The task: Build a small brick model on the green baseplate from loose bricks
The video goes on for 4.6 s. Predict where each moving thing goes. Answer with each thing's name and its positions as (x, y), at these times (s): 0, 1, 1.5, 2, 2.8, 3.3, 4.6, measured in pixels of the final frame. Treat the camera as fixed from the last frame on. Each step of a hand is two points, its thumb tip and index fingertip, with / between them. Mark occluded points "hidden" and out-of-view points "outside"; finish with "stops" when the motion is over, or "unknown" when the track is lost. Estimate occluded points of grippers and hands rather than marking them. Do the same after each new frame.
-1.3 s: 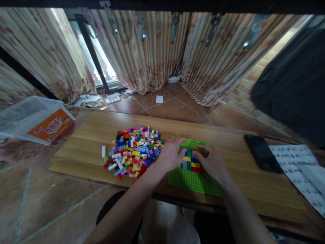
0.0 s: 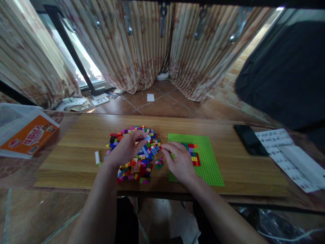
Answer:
left hand: (147, 141)/(147, 144) (184, 153)/(184, 156) (178, 149)/(180, 151) (179, 150)/(181, 151) (180, 149)/(181, 151) (181, 149)/(181, 148) (184, 149)/(180, 146)
right hand: (164, 151)/(159, 149) (191, 156)/(187, 156) (191, 154)/(188, 153) (193, 152)/(192, 152) (191, 150)/(193, 147) (191, 149)/(193, 147) (191, 149)/(192, 143)

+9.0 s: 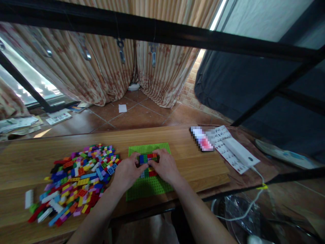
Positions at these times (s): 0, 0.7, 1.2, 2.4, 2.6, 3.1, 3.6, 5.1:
left hand: (146, 164)/(140, 158) (146, 163)/(140, 157) (146, 164)/(140, 158) (146, 164)/(140, 158) (146, 164)/(140, 157) (146, 163)/(141, 157) (145, 165)/(141, 159) (59, 158)/(61, 155)
right hand: (150, 161)/(152, 154) (150, 161)/(152, 154) (150, 161)/(152, 154) (150, 161)/(152, 154) (150, 161)/(152, 154) (150, 161)/(152, 155) (149, 161)/(153, 155) (105, 184)/(102, 181)

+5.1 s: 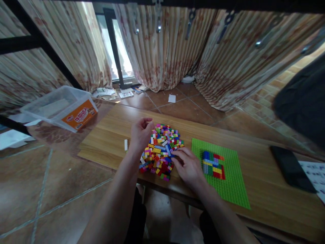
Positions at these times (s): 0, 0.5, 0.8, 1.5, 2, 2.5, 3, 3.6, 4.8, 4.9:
light blue long brick: (160, 147) (160, 147) hidden hidden hidden hidden (181, 145) (210, 162) stops
left hand: (154, 123)/(154, 121) (153, 122)/(152, 121) (152, 122)/(151, 120) (149, 123)/(149, 121) (151, 123)/(151, 121) (153, 123)/(152, 122) (184, 146)/(186, 147) (199, 157)/(202, 156) (205, 158)/(206, 156) (205, 159)/(206, 156)
right hand: (174, 158)/(170, 154) (164, 158)/(162, 154) (159, 152)/(157, 149) (164, 148)/(161, 148) (163, 147)/(162, 147) (164, 146)/(163, 148) (185, 149)/(182, 146) (217, 164)/(213, 163) (218, 161)/(217, 163) (217, 161)/(217, 164)

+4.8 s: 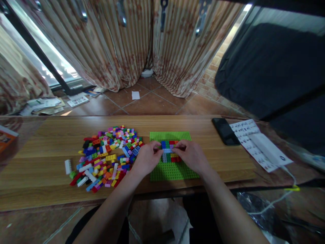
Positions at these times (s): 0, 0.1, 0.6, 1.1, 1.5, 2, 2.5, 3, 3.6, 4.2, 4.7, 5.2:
left hand: (162, 150)/(163, 147) (162, 150)/(163, 147) (162, 150)/(162, 148) (149, 140)/(151, 139) (88, 127)/(90, 127) (59, 134)/(65, 133) (58, 136)/(64, 135) (79, 139)/(82, 138) (86, 140)/(90, 140) (106, 155)/(114, 152) (106, 157)/(115, 153) (97, 151)/(106, 147)
right hand: (173, 149)/(174, 151) (173, 149)/(174, 151) (173, 149)/(175, 151) (177, 134)/(178, 140) (112, 201)/(111, 204) (81, 232)/(61, 227) (85, 213)/(76, 201) (105, 181)/(99, 179) (123, 161)/(121, 158) (122, 161)/(119, 160) (122, 159)/(117, 156) (121, 157)/(120, 158)

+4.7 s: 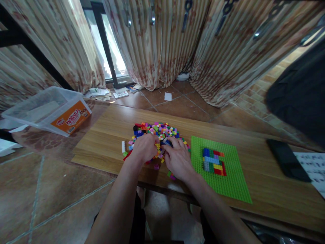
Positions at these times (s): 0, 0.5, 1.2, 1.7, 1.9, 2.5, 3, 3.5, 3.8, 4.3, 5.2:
white narrow brick: (162, 157) (162, 157) (164, 146) (181, 142) (179, 141) (182, 140) (186, 138) (189, 137) stops
left hand: (153, 146)/(158, 144) (147, 138)/(153, 137) (155, 136)/(155, 134) (179, 142)/(180, 141) (178, 141)/(179, 140) (181, 139)/(180, 137) (174, 146)/(177, 139) (165, 150)/(171, 149) (162, 143)/(167, 142) (137, 127)/(139, 122) (135, 126)/(137, 125)
right hand: (166, 152)/(161, 148) (165, 150)/(163, 151) (165, 147)/(166, 147) (179, 142)/(174, 144) (181, 142)/(177, 143) (181, 143)/(176, 138) (187, 143)/(183, 137) (189, 141)/(185, 137) (189, 141)/(185, 137) (190, 143)/(187, 138) (191, 143)/(186, 140)

